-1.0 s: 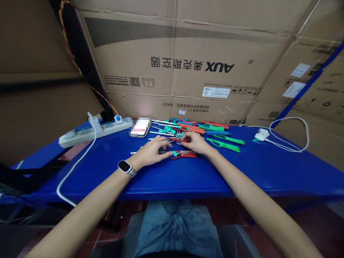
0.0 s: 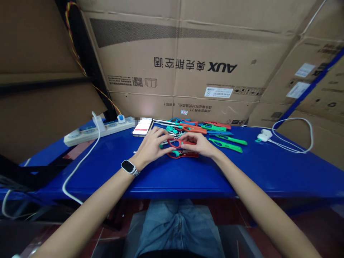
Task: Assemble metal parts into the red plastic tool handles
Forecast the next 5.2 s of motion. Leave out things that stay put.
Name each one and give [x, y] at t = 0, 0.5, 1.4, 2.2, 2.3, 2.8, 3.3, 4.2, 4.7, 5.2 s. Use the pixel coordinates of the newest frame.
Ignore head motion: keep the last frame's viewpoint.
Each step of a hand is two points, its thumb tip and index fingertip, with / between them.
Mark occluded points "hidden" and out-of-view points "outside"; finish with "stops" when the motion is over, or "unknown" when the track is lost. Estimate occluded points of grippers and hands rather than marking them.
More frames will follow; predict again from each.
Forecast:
red plastic handle cover: [183, 145] [181, 149] [180, 152] stops
left hand: [176, 149]/[175, 139] [168, 138]/[170, 141] [170, 139]/[171, 149] [178, 159]/[173, 152] [178, 159]/[173, 152] [177, 160]/[172, 153] [176, 160]/[172, 153] [177, 161]/[172, 153] stops
right hand: [181, 146]/[178, 141] [183, 152]/[183, 148] [181, 156]/[180, 151] stops

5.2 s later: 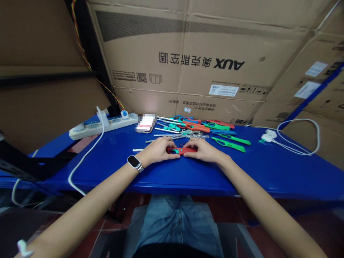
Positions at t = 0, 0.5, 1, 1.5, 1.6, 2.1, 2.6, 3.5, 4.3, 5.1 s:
red lighter body with metal tube: [180, 153] [180, 152] [179, 150] [179, 149] [179, 150] [176, 152] [175, 153] [175, 152] [171, 152] [169, 152]
red plastic handle cover: [183, 150] [184, 150] [183, 149] [182, 149] [182, 150] [181, 150] [180, 153] [181, 153] [177, 152] [175, 151]
small purple screwdriver: hidden hidden hidden hidden hidden hidden hidden [189, 140] [189, 130] [199, 124]
left hand: [181, 156]/[176, 151] [180, 157]/[176, 150] [179, 152]/[175, 151] [180, 151]/[177, 151] [180, 151]/[177, 151] [174, 151]/[173, 151] [173, 156]/[168, 155] [180, 157]/[181, 153] [177, 156]/[177, 151] [181, 137]/[180, 138]
right hand: [185, 155]/[182, 149] [185, 155]/[184, 150] [184, 153]/[188, 152] [183, 154]/[188, 154] [182, 153]/[185, 153] [182, 152]/[183, 151] [181, 158]/[184, 155] [189, 146]/[186, 145] [182, 130]/[183, 131] [195, 118]/[197, 122]

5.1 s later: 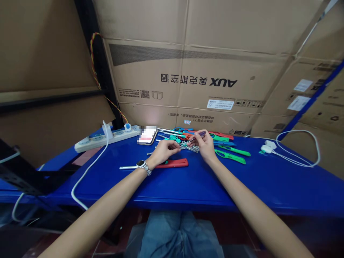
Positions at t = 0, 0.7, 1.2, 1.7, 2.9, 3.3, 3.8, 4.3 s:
left hand: [181, 149]/[180, 150] [179, 150]/[180, 146] [180, 149]/[179, 146] [180, 150]/[180, 147] [183, 154]/[183, 151] [184, 165]/[182, 161] stops
right hand: [194, 131]/[196, 134] [194, 132]/[196, 135] [195, 131]/[197, 134] [195, 131]/[198, 134] [194, 132]/[197, 136] [189, 136]/[193, 140] [187, 137]/[191, 140] [185, 139]/[189, 142]

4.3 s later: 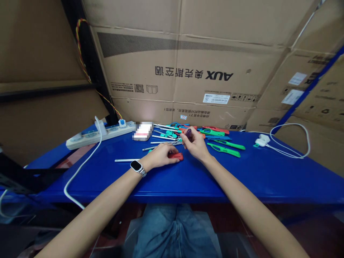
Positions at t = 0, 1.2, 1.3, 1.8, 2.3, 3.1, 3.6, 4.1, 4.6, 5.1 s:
left hand: [179, 161]/[178, 156] [189, 128]/[186, 128] [190, 128]/[185, 130] [190, 129]/[191, 130] [190, 130]/[190, 134] [193, 130]/[187, 132] [190, 129]/[188, 128] [186, 128]/[189, 128] [188, 130]/[189, 133] [189, 131]/[187, 134]

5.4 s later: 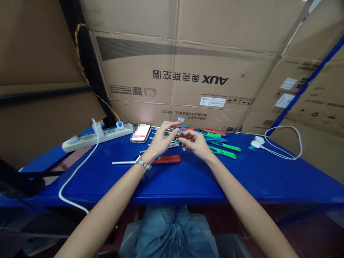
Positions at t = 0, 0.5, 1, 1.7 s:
left hand: [179, 130]/[182, 127] [180, 160]/[179, 157] stops
right hand: [178, 139]/[183, 138] [182, 133]/[176, 133] [179, 130]/[182, 132] [180, 131]/[185, 135]

